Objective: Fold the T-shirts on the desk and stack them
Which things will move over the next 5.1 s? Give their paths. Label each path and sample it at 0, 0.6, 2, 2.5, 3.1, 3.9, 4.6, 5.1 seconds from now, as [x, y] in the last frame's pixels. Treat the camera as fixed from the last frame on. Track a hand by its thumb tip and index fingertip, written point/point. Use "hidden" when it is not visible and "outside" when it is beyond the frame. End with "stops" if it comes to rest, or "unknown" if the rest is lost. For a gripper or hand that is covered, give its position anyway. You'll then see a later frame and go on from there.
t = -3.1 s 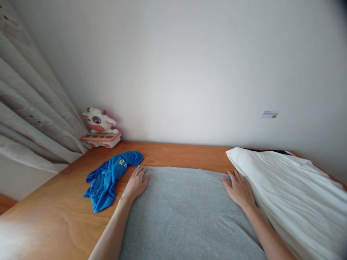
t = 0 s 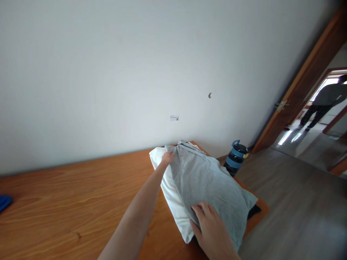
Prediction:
grey T-shirt: [209, 189] [199, 188] [139, 202] stops
blue marathon T-shirt: [4, 202] [4, 202] [4, 202] [4, 202] [4, 202] outside [60, 239] [65, 235]
left hand: [175, 151]/[173, 149] [164, 163]/[162, 154] [140, 191]/[139, 195] outside/[52, 255] outside outside/[36, 259] [16, 231]/[35, 231] [65, 251]/[56, 213]
right hand: [196, 220]/[191, 210] [180, 212]/[179, 217] [185, 182]/[184, 179] [152, 199]/[153, 193] [105, 212]/[110, 205] [93, 225]/[102, 212] [99, 217]/[104, 205] [100, 201]/[105, 210]

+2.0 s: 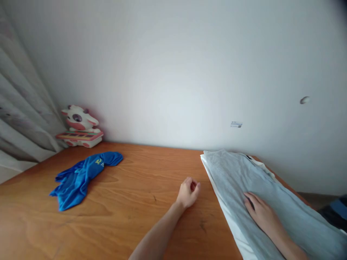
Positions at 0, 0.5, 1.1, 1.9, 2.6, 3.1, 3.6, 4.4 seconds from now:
blue marathon T-shirt: [82, 176] [82, 176] [82, 176] [130, 178] [161, 187] [163, 188] [151, 185] hidden
left hand: [200, 185]/[198, 188] [144, 200]/[146, 199] [115, 186]/[117, 183] [129, 201]/[136, 196] [134, 175]/[137, 179] [152, 201]/[147, 174] [130, 178]/[136, 174] [115, 176]/[121, 168]
right hand: [246, 198]/[242, 193] [212, 198]/[211, 192] [172, 188]/[173, 185] [166, 193]/[169, 187] [167, 190]/[169, 182] [173, 179]/[172, 187] [163, 189]/[174, 172] unknown

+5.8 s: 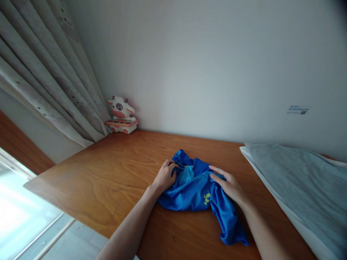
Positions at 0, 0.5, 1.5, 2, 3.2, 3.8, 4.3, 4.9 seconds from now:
blue marathon T-shirt: [200, 189] [201, 181] [195, 184] [194, 180] [195, 179] [196, 187] [198, 189] [196, 184]
left hand: [175, 170]/[180, 167] [173, 166]/[174, 161] [176, 167]/[169, 168] [166, 156]/[161, 150] [179, 169]/[177, 165] [170, 157]/[170, 156] [166, 165]/[168, 165] [168, 160]/[172, 157]
right hand: [211, 173]/[209, 167] [214, 171]/[224, 166] [213, 171]/[216, 164] [227, 162]/[223, 168] [215, 175]/[215, 171] [226, 162]/[225, 163] [242, 160]/[236, 164] [225, 167]/[224, 166]

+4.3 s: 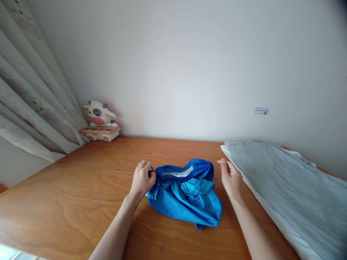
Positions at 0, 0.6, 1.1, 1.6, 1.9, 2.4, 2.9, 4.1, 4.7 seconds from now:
blue marathon T-shirt: [185, 192] [183, 187] [179, 164] [181, 171] [183, 184] [179, 203] [179, 185] [180, 188] [179, 184]
left hand: [151, 172]/[154, 172] [153, 167]/[158, 163] [145, 166]/[149, 158] [159, 182]/[164, 175] [162, 181]/[164, 183] [140, 176]/[139, 182] [155, 144]/[153, 139] [167, 184]/[169, 179] [157, 172]/[159, 168]
right hand: [221, 160]/[217, 163] [208, 168]/[207, 167] [221, 165]/[220, 159] [200, 177]/[202, 172] [205, 180]/[206, 176] [233, 192]/[232, 190] [214, 155]/[214, 150] [197, 161]/[200, 160] [212, 172]/[211, 168]

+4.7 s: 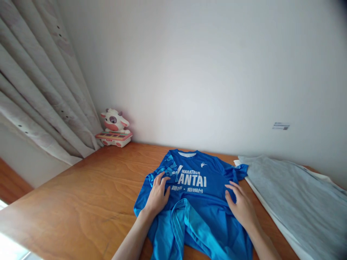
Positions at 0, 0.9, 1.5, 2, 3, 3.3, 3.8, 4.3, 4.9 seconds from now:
blue marathon T-shirt: [191, 201] [189, 199] [191, 203] [191, 203] [189, 202] [187, 197] [189, 195] [191, 198] [191, 209]
left hand: [168, 186]/[170, 181] [147, 160]/[148, 155] [170, 192]/[163, 176] [172, 197]/[171, 178] [162, 161]/[162, 156] [159, 159]/[154, 155] [178, 200]/[175, 189] [154, 239]/[161, 229] [140, 249]/[142, 237]
right hand: [226, 191]/[225, 186] [234, 193]/[232, 191] [227, 202]/[228, 192] [234, 196]/[233, 189] [236, 168]/[242, 170] [247, 164]/[252, 167] [230, 190]/[232, 184] [227, 251]/[222, 241] outside/[261, 259]

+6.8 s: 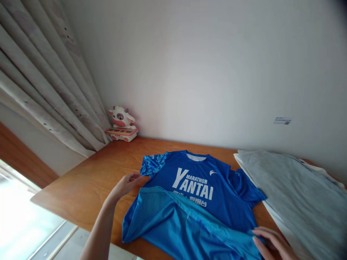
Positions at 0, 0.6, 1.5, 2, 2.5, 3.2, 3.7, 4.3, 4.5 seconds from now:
blue marathon T-shirt: [191, 206] [192, 204] [193, 202] [193, 199] [193, 199] [186, 195] stops
left hand: [144, 177]/[142, 179] [154, 158]/[154, 156] [172, 165]/[175, 166] [174, 172]/[176, 166] [175, 167]/[174, 160] [182, 176]/[180, 166] [181, 176]/[179, 166] [191, 185]/[194, 177] [186, 177]/[188, 170]

